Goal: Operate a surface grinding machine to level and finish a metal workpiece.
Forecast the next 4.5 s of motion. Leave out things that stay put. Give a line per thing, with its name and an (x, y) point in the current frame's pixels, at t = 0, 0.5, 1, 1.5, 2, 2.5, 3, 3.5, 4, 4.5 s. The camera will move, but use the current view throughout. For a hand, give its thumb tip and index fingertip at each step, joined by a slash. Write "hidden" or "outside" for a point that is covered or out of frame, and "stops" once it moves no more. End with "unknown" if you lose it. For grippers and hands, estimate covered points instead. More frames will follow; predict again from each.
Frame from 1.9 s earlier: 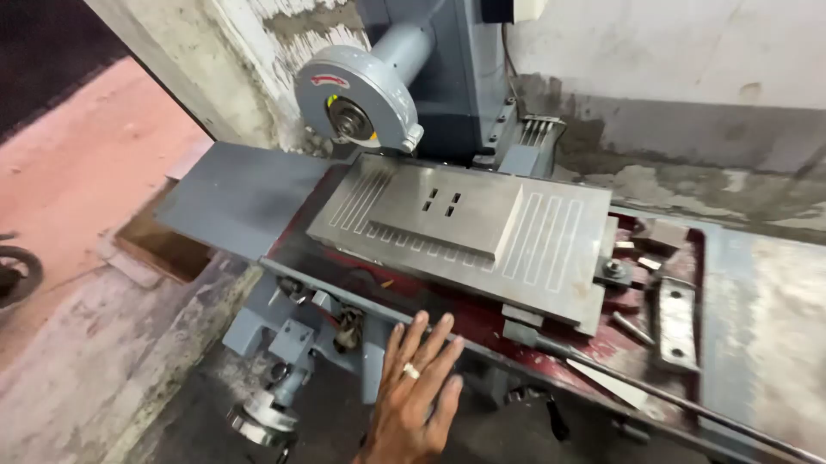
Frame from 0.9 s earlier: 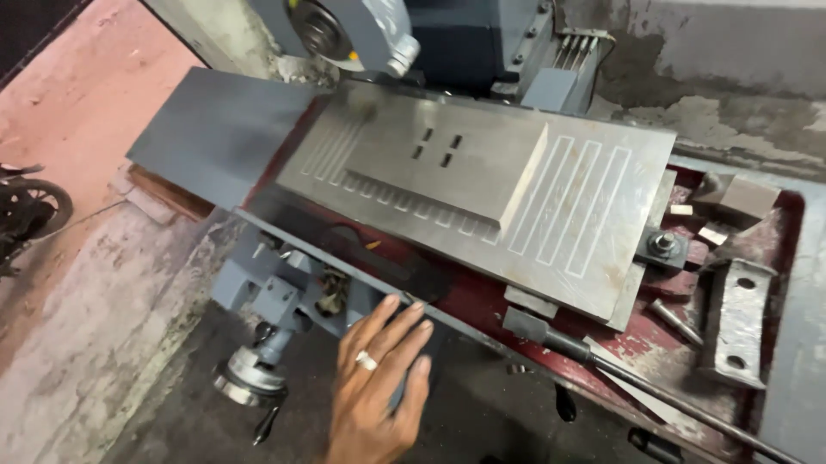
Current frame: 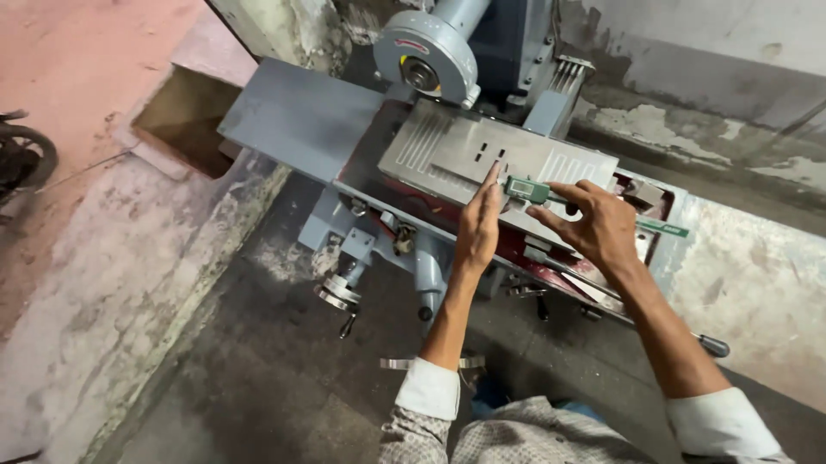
green digital caliper: (568, 202) (574, 181) (562, 176) (514, 126) (480, 141) (482, 148) stops
left hand: (488, 187)/(493, 162) (487, 203)/(494, 192) (490, 185)/(478, 166) (509, 186)/(503, 171) (494, 183)/(489, 181) (494, 184)/(490, 180) (494, 183)/(491, 177) (493, 185)/(489, 183) stops
right hand: (535, 213)/(555, 184) (546, 195)/(560, 171) (532, 191)/(552, 170) (508, 138)/(514, 149) (474, 150)/(486, 164) (480, 159)/(466, 161) (484, 164)/(477, 167) (485, 163)/(469, 167) (482, 160)/(487, 170) (483, 164)/(483, 172)

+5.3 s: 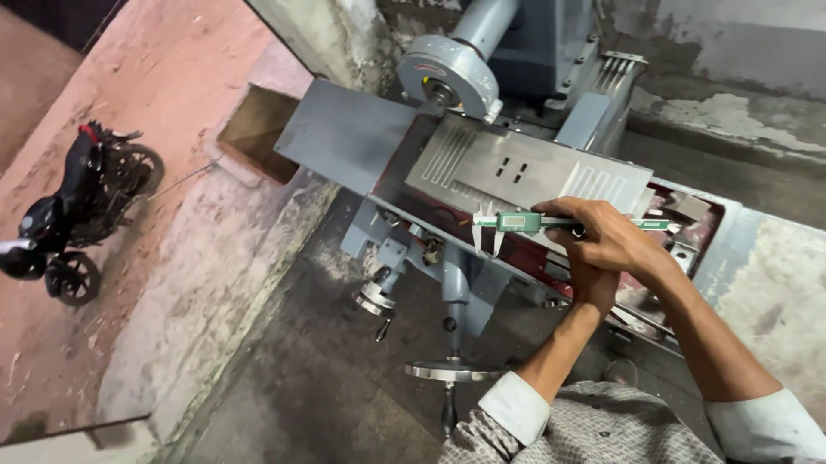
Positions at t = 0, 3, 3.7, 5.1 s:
green digital caliper: (561, 223) (719, 244) stops
large chrome-rimmed handwheel: (453, 370) (439, 382) (403, 373) (457, 379)
small handwheel with silver dial: (374, 302) (374, 302) (374, 302) (356, 298)
left hand: (614, 233)/(606, 216) (430, 392)/(427, 388) (449, 380)/(453, 373) (380, 312)/(379, 312)
right hand: (549, 240)/(538, 209) outside (470, 412)/(470, 404) (490, 398)/(495, 409)

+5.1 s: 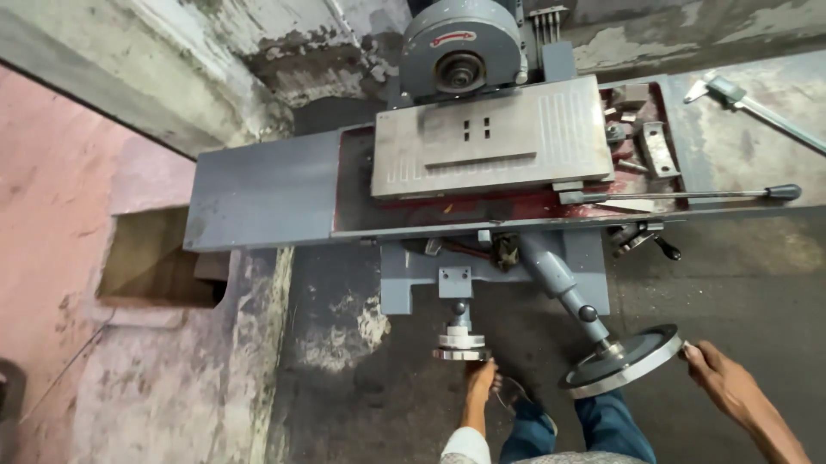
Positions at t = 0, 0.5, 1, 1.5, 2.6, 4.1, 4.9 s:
dark handwheel with black handle: (638, 238) (638, 238) (638, 238) (638, 238) (638, 238) (642, 235) (655, 235)
left hand: (488, 350)/(482, 353) (476, 362)/(466, 356) (457, 363)/(457, 350) (459, 376)/(440, 355) (496, 368)/(483, 353) (453, 344)/(419, 337) (478, 358)/(422, 344)
right hand: (690, 349)/(692, 360) (595, 394)/(603, 403) (641, 387)/(633, 387) (723, 377)/(723, 378) (573, 417)/(582, 423) (651, 252)/(666, 222) (622, 259)/(656, 214)

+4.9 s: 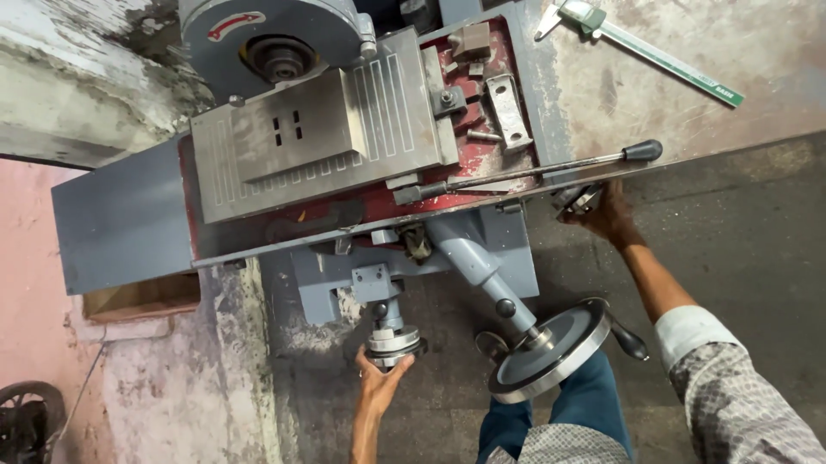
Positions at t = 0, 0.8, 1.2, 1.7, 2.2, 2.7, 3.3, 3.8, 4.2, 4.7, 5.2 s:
large chrome-rimmed handwheel: (550, 352) (550, 352) (538, 336) (505, 360) (514, 364) (533, 366) (510, 383) (534, 341) (549, 333) (531, 348) (522, 353)
small handwheel with silver dial: (394, 348) (396, 346) (396, 335) (385, 339) (395, 334) (406, 332) (394, 340) (382, 339) stops
dark handwheel with black handle: (580, 200) (568, 211) (533, 228) stops
left hand: (409, 358)/(360, 346) (413, 358)/(364, 345) (412, 348)/(393, 336) (422, 345)/(417, 342) (393, 351)/(399, 338) (376, 325)/(381, 312) (368, 320)/(392, 327) (349, 394)/(347, 378) (363, 339)/(367, 322) (374, 349)/(381, 325) (370, 343)/(366, 324)
right hand: (559, 221)/(593, 162) (555, 226)/(598, 182) (606, 311)/(600, 294) (567, 330)/(572, 339) (557, 375)/(553, 363) (532, 389)/(536, 381) (543, 386)/(552, 373) (518, 362)/(526, 360) (614, 337)/(623, 336) (615, 312)/(626, 309) (554, 367)/(550, 349)

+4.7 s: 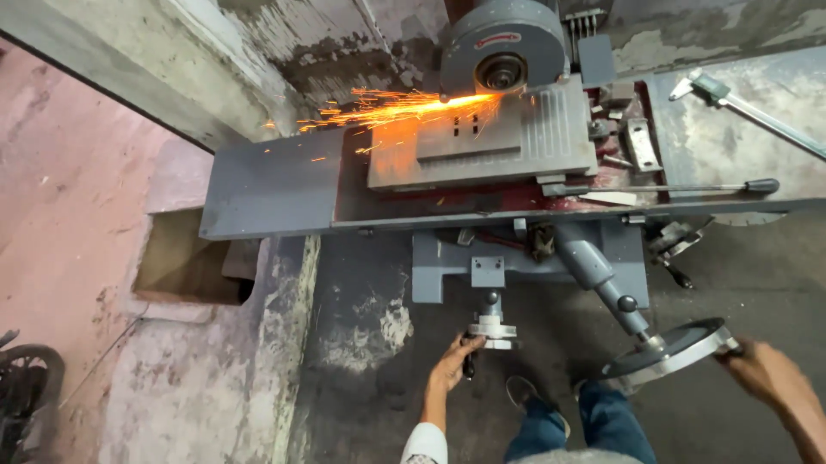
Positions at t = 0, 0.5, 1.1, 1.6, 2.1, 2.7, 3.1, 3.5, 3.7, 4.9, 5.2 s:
left hand: (483, 346)/(478, 333) (485, 336)/(470, 326) (459, 326)/(485, 345) (477, 329)/(489, 344) (482, 367)/(472, 361) (505, 343)/(501, 346) (506, 344)/(504, 346) (507, 373)/(492, 361) (492, 386)/(476, 375) (530, 341)/(503, 333) (522, 384)/(519, 356)
right hand: (721, 356)/(728, 357) (656, 400)/(647, 386) (741, 362)/(741, 354) (707, 368)/(697, 375) (667, 388)/(663, 391) (633, 387)/(629, 385) (720, 372)/(716, 390) (688, 382)/(682, 388) (740, 354)/(741, 360) (738, 357)/(724, 369) (635, 385)/(630, 397)

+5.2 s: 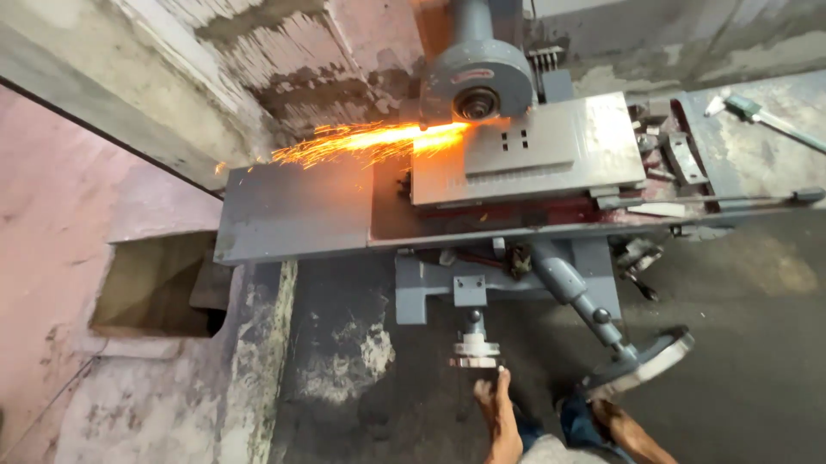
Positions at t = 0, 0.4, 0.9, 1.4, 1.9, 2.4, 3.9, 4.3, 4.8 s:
large chrome-rimmed handwheel: (636, 365) (641, 371) (641, 368) (632, 379) (632, 357) (637, 374) (643, 385) (643, 378) (640, 372)
small handwheel with silver dial: (474, 356) (475, 364) (475, 362) (468, 372) (451, 348) (451, 348) (475, 377) (478, 368) (477, 368)
left hand: (502, 405)/(498, 376) (513, 376)/(514, 380) (515, 374)/(515, 371) (498, 391)/(496, 400) outside outside/(215, 426) (503, 392)/(493, 378) (485, 368)/(471, 362) (439, 365)/(442, 365)
right hand: (609, 401)/(605, 413) (679, 387)/(676, 401) (698, 370)/(700, 385) (687, 384)/(680, 392) (658, 390)/(647, 403) (603, 425)/(601, 436) (676, 394)/(672, 391) (596, 423)/(594, 424) (658, 380)/(668, 380)

